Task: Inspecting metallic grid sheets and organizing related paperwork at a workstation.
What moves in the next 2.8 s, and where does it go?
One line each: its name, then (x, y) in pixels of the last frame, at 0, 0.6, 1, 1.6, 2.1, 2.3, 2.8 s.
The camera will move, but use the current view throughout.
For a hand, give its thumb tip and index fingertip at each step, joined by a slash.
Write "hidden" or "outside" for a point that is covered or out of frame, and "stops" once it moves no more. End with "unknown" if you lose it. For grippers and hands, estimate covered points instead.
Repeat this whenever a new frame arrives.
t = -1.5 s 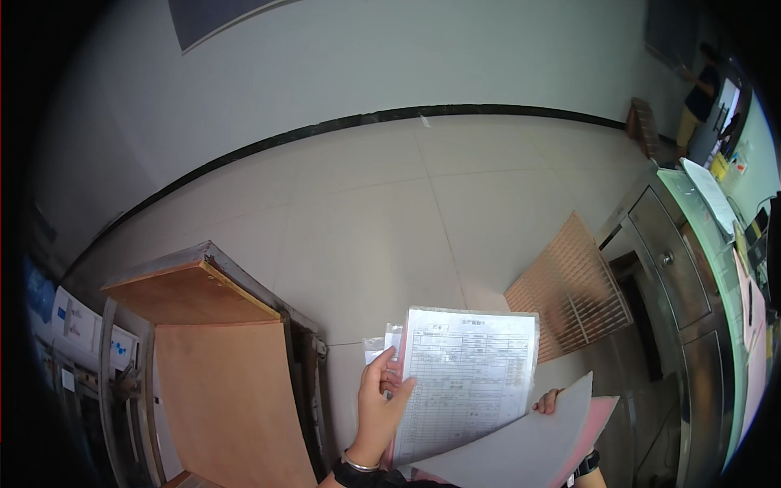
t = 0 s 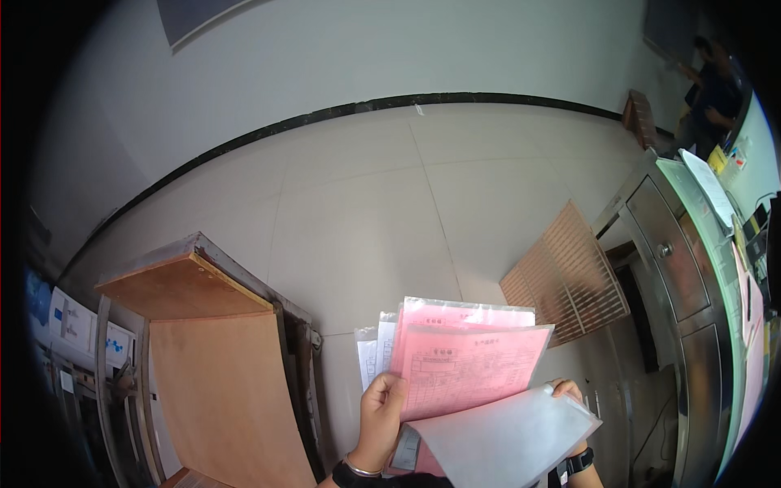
left hand: (402, 380)/(406, 388) (416, 385)/(421, 374) (424, 396)/(426, 380) (415, 395)/(413, 406) (421, 399)/(423, 406) (435, 402)/(437, 394) (434, 439)/(448, 432)
right hand: (561, 394)/(554, 396) (567, 390)/(552, 397) (556, 394)/(551, 393) (556, 390)/(552, 386) (558, 377)/(550, 387) (561, 386)/(548, 398) (562, 381)/(550, 370)

